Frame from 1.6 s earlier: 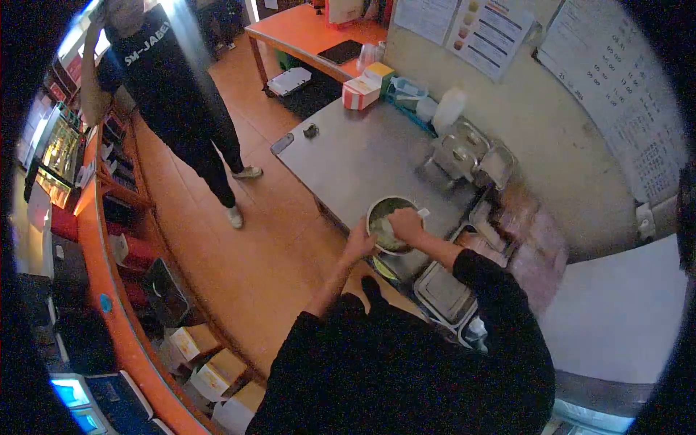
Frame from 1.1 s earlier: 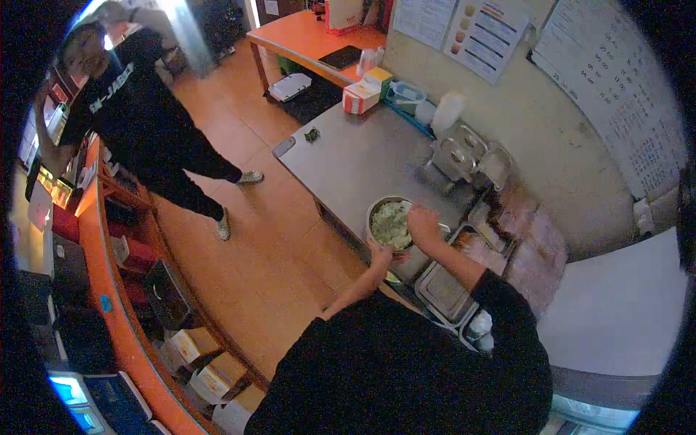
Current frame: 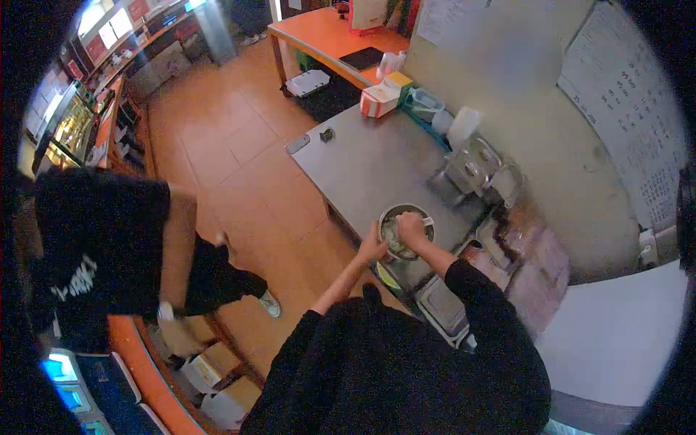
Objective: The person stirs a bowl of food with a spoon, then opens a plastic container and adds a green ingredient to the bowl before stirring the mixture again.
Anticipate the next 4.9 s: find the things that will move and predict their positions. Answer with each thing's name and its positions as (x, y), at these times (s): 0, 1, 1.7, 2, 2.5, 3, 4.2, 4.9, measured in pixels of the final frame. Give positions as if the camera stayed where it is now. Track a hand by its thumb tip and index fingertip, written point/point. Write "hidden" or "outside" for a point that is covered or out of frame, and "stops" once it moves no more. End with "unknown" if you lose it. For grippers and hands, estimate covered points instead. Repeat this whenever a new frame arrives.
large white serving spoon: (415, 227) (415, 239) (434, 227) (435, 237) (420, 250) (423, 236) (428, 225) (423, 240)
left hand: (386, 240)/(382, 220) (403, 252)/(392, 238) (393, 243)/(383, 223) (403, 255)/(387, 238) (408, 259)/(400, 243) (391, 235)/(390, 218) (404, 249)/(389, 234) (392, 244)/(386, 222)
right hand: (403, 228)/(406, 224) (418, 249)/(409, 231) (429, 226)/(432, 224) (424, 232)/(427, 223) (412, 264)/(409, 239) (409, 238)/(413, 233) (414, 226)/(416, 220) (421, 239)/(424, 238)

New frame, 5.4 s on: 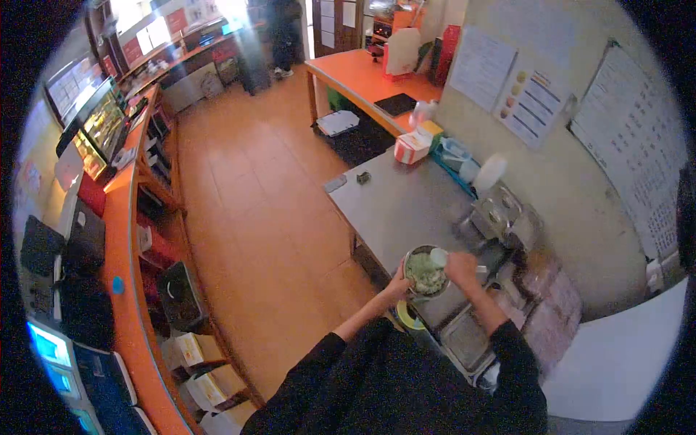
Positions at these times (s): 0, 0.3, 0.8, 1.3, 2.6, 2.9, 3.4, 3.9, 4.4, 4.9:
steel bowl of green rice: (426, 272) (402, 261) (401, 206) (419, 205) (413, 205) (421, 191) (418, 200) (425, 202) (425, 226) (434, 221)
large white serving spoon: (454, 262) (427, 240) (425, 220) (423, 203) (421, 211) (439, 204) (434, 211) (446, 197) (447, 211) (448, 226)
left hand: (413, 280)/(406, 255) (386, 267)/(383, 239) (389, 223)/(387, 194) (404, 218)/(402, 198) (398, 191)/(417, 189) (404, 184)/(422, 177) (403, 194)/(415, 184) (408, 195)/(423, 183) (413, 213)/(429, 206) (416, 217)/(427, 208)
right hand: (447, 266)/(448, 261) (426, 248)/(418, 237) (406, 229)/(407, 227) (417, 213)/(426, 204) (427, 225)/(419, 205) (440, 212)/(436, 204) (427, 210)/(428, 209) (439, 199)/(442, 190) (434, 239)/(435, 242) (444, 230)/(449, 231)

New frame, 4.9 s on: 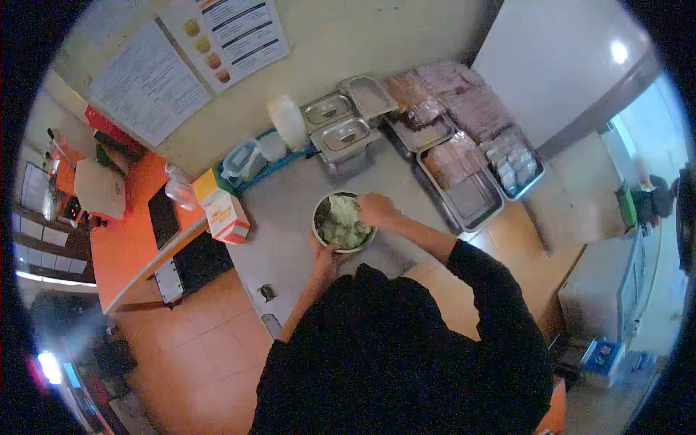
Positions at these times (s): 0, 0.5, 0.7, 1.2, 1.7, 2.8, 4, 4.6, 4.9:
large white serving spoon: (357, 208) (366, 197) (356, 198) (349, 215) (369, 215) (385, 206) (354, 217) stops
left hand: (339, 247)/(322, 226) (340, 246)/(331, 227) (338, 238)/(327, 220) (353, 240)/(355, 231) (352, 245)/(337, 227) (342, 246)/(326, 224) (339, 247)/(320, 223) (337, 248)/(321, 223) (335, 254)/(322, 231)
right hand: (363, 215)/(362, 207) (357, 212)/(358, 206) (360, 209)/(362, 208) (360, 229)/(365, 225) (372, 229)/(374, 217) (373, 211)/(370, 196) (331, 235)/(332, 228) (336, 202)/(333, 202) (397, 241)/(355, 224)

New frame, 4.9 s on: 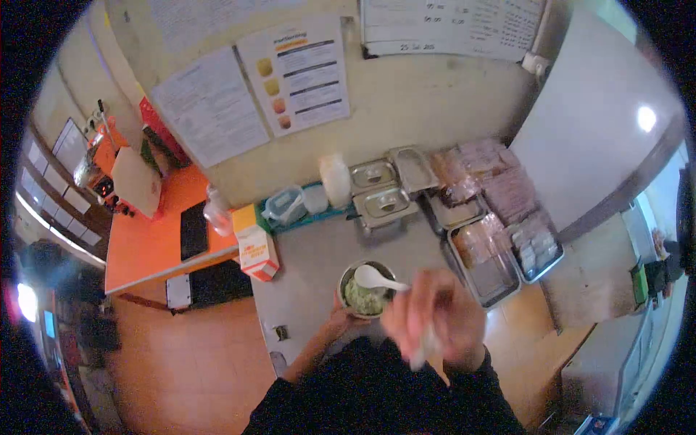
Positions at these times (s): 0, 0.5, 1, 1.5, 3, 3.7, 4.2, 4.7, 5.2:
clear plastic container with flip lid: (285, 206) (285, 206) (285, 206) (285, 206) (285, 205) (288, 207) (279, 222) (298, 259) (313, 279)
small white measuring spoon: hidden hidden hidden hidden hidden (286, 206) (278, 221) (291, 259) (303, 279)
left hand: (358, 313)/(349, 289) (354, 314)/(348, 291) (357, 315)/(348, 292) (303, 354)/(309, 348) (257, 290)/(256, 286) (274, 220)/(268, 216) (248, 231)/(245, 234) (243, 258)/(239, 258) (263, 275)/(258, 274)
right hand: (439, 330)/(410, 313) (490, 379)/(471, 369) (441, 349)/(445, 354) (406, 410)/(401, 413) (294, 203)/(299, 191) (295, 194)/(301, 189) (298, 197)/(298, 202) (325, 249)/(328, 241) (318, 279)/(322, 269)

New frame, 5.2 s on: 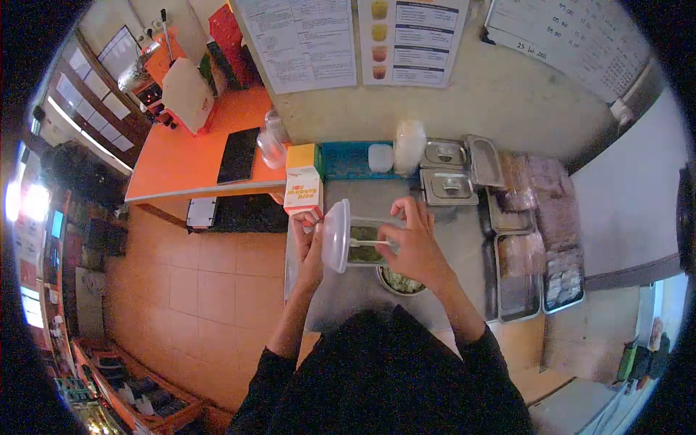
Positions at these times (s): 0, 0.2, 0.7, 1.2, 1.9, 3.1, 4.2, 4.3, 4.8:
clear plastic container with flip lid: (364, 241) (364, 246) (370, 249) (370, 255) (358, 247) (351, 154) stops
small white measuring spoon: (367, 243) (365, 243) (366, 253) (386, 259) (422, 270) (357, 154) hidden hidden hidden
left hand: (317, 224)/(312, 221) (323, 228)/(317, 224) (326, 230)/(320, 224) (336, 236)/(330, 228) (319, 236)/(316, 233) (337, 144)/(328, 136) (334, 150)/(333, 142) (335, 149)/(333, 138) (384, 274)/(380, 255)
right hand: (383, 247)/(391, 237) (381, 246)/(383, 241) (381, 259)/(379, 255) (404, 258)/(401, 262) (432, 281)/(431, 278) (381, 142)/(370, 150) (373, 159)/(372, 157) (372, 167)/(375, 163) (429, 270)/(447, 263)

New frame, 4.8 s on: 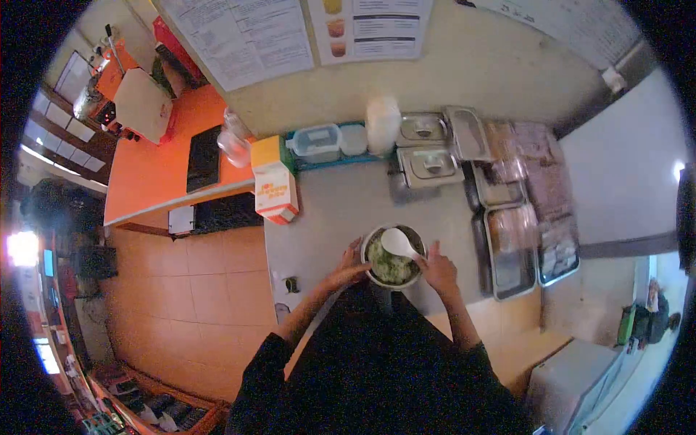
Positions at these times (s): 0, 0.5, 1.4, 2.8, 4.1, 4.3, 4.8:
large white serving spoon: (409, 250) (411, 248) (407, 255) (415, 250) (410, 227) (396, 244) (406, 255)
left hand: (369, 268)/(363, 246) (379, 273)/(371, 245) (377, 266)/(371, 235) (364, 229)/(368, 219) (365, 240)/(373, 218) (360, 235)/(371, 216) (365, 231)/(366, 217)
right hand: (416, 259)/(435, 248) (423, 255)/(422, 249) (411, 261)/(414, 262) (426, 267)/(422, 256) (400, 235)/(390, 223) (409, 259)/(387, 245) (404, 257)/(406, 249)

